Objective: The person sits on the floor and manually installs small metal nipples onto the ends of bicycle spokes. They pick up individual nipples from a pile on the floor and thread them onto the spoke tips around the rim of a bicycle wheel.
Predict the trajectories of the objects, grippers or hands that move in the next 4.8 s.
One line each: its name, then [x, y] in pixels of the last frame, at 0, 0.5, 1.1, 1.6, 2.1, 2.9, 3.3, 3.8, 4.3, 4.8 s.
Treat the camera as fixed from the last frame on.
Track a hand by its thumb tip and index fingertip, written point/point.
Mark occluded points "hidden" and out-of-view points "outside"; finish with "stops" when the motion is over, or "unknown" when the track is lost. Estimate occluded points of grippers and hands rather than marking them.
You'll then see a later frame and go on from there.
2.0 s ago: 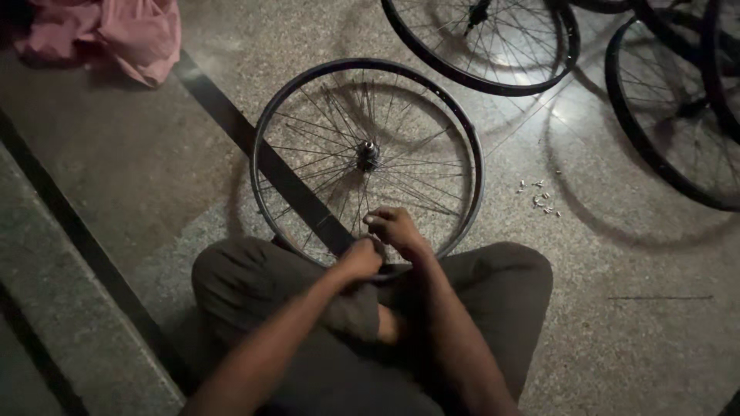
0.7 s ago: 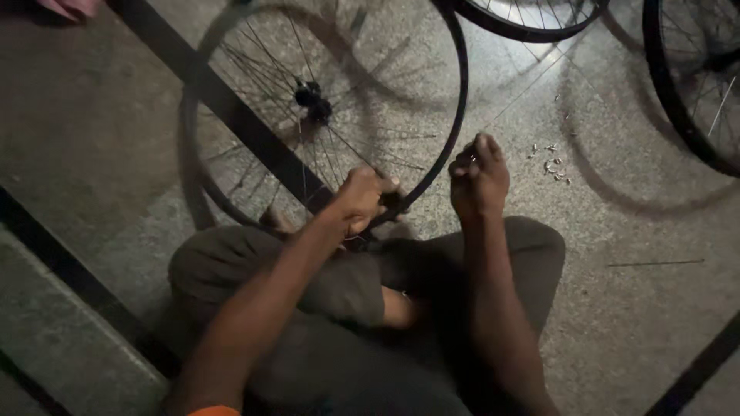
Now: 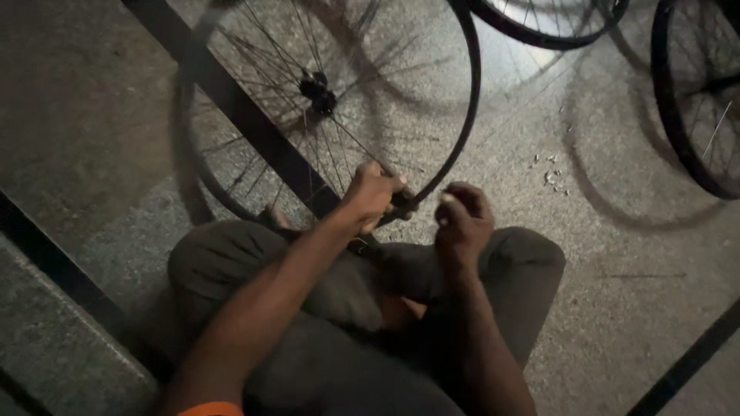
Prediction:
partly laced black bicycle wheel: [324, 97] [353, 114] [348, 123] [352, 114] [392, 126] [380, 142] [368, 146] stops
fully laced black bicycle wheel: [546, 15] [546, 15] [546, 15] outside outside stops
left hand: [405, 181]/[400, 178] [412, 210]/[412, 213] [416, 212]/[408, 216] [413, 209]/[402, 209] [420, 232]/[411, 226] [339, 141]/[343, 137] [271, 46]/[266, 40] [258, 46]/[255, 50] [264, 53]/[258, 56] [281, 52]/[267, 48]
right hand: [445, 198]/[448, 190] [440, 194]/[427, 191] [529, 104]/[512, 106] outside/[504, 3] [440, 167]/[436, 170] [384, 187]/[378, 183] [376, 194]/[370, 191] stops

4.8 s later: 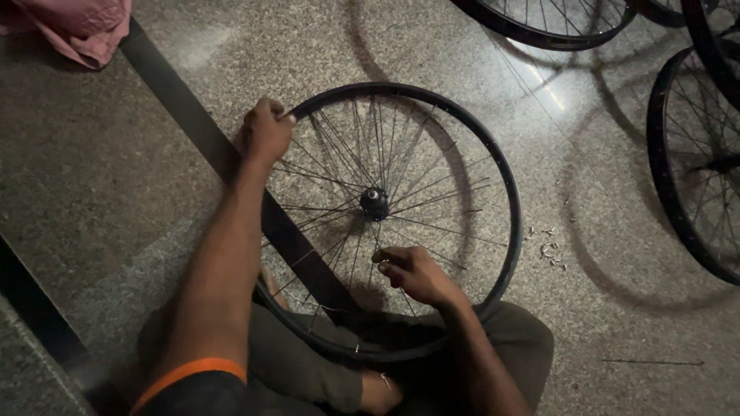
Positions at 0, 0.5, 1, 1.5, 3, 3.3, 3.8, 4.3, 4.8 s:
partly laced black bicycle wheel: [377, 210] [378, 209] [370, 208] [373, 210] [386, 206] [392, 196] [388, 198] [369, 189] [354, 179]
left hand: [293, 117]/[279, 113] [323, 100]/[311, 90] [350, 82]/[348, 70] [352, 91]/[348, 75] [328, 104]/[323, 81] [376, 255]/[374, 251] [411, 305]/[402, 307] [427, 284]/[418, 278] [426, 275]/[419, 272]
right hand: [380, 268]/[374, 261] [384, 267]/[376, 260] [380, 266]/[372, 263] [383, 266]/[375, 259] [389, 264]/[382, 257] [392, 249]/[389, 249] [422, 243]/[418, 233] [541, 291]/[541, 276] [450, 302]/[449, 299]

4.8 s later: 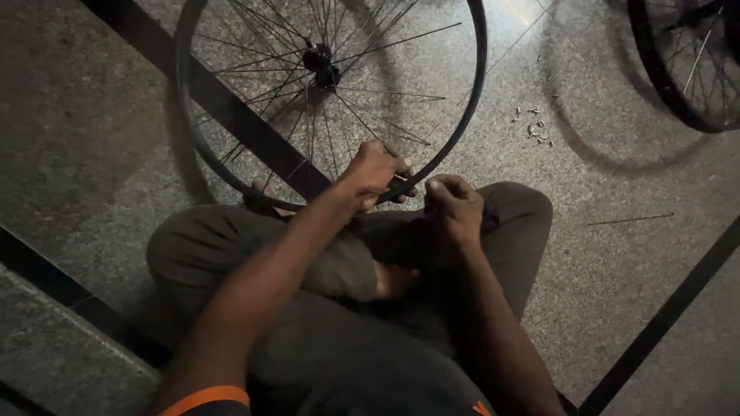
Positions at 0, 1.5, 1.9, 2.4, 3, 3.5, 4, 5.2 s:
partly laced black bicycle wheel: [325, 72] [322, 71] [322, 69] [322, 69] [323, 65] [318, 70] [317, 67] [319, 58]
left hand: [409, 160]/[402, 161] [402, 148]/[398, 150] [402, 153]/[395, 152] [398, 157]/[389, 154] [403, 167]/[398, 170] [398, 161]/[390, 160] [400, 162]/[393, 163] [373, 141]/[372, 140]
right hand: [434, 182]/[432, 181] [418, 183]/[422, 177] [414, 180]/[424, 174] [406, 181]/[413, 175] [403, 181]/[411, 173] [401, 181]/[407, 174] [406, 182]/[412, 173] [425, 168]/[427, 166]

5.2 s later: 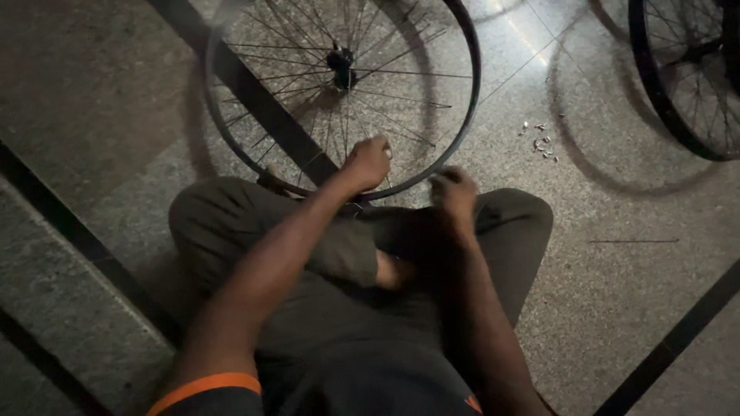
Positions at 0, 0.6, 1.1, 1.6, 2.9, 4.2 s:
left hand: [385, 151]/[385, 150] [397, 183]/[387, 181] [387, 181]/[376, 178] [397, 113]/[388, 120] [379, 89]/[379, 91] [370, 86]/[374, 67]
right hand: [432, 178]/[435, 177] [495, 154]/[485, 149] [504, 143]/[503, 133] [476, 130]/[480, 128] [457, 145]/[459, 143] [448, 144]/[450, 145]

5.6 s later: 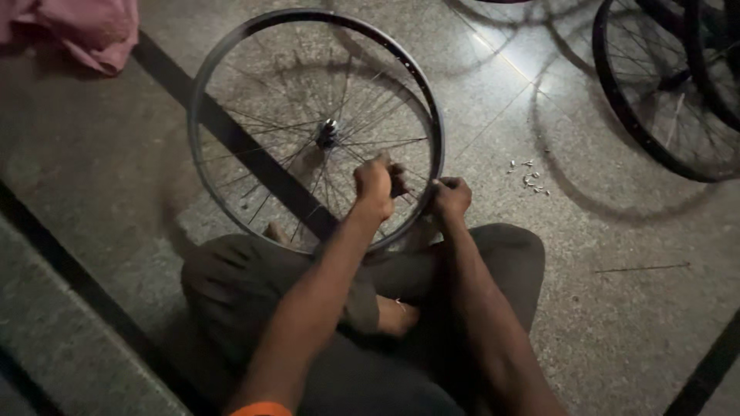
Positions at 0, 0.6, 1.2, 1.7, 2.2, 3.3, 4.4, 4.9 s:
partly laced black bicycle wheel: [320, 133] [323, 128] [325, 126] [316, 124] [319, 123] [353, 141] [352, 128] [347, 134]
left hand: [384, 151]/[397, 160] [407, 149]/[406, 154] [362, 148]/[370, 151] [370, 209]/[364, 216] [381, 219]/[374, 218] [379, 246]/[373, 238] outside [349, 3]/[337, 2]
right hand: [436, 180]/[443, 182] [434, 181]/[440, 183] [436, 179]/[439, 182] [436, 172]/[440, 173] [454, 162]/[458, 161] [370, 168]/[380, 169] [363, 171]/[368, 185] [361, 173]/[366, 186]

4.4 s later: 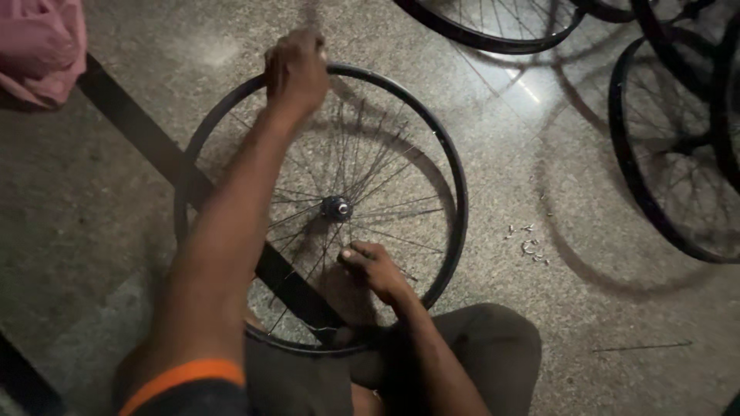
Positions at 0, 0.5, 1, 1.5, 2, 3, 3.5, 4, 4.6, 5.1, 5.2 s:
left hand: [322, 57]/[321, 52] [331, 61]/[318, 58] [320, 66]/[312, 53] [259, 84]/[255, 69] [272, 96]/[263, 90] [218, 110]/[215, 108] [216, 113]/[211, 107] [210, 173]/[202, 154] [206, 178]/[201, 161] [197, 234]/[181, 205] [201, 230]/[185, 205]

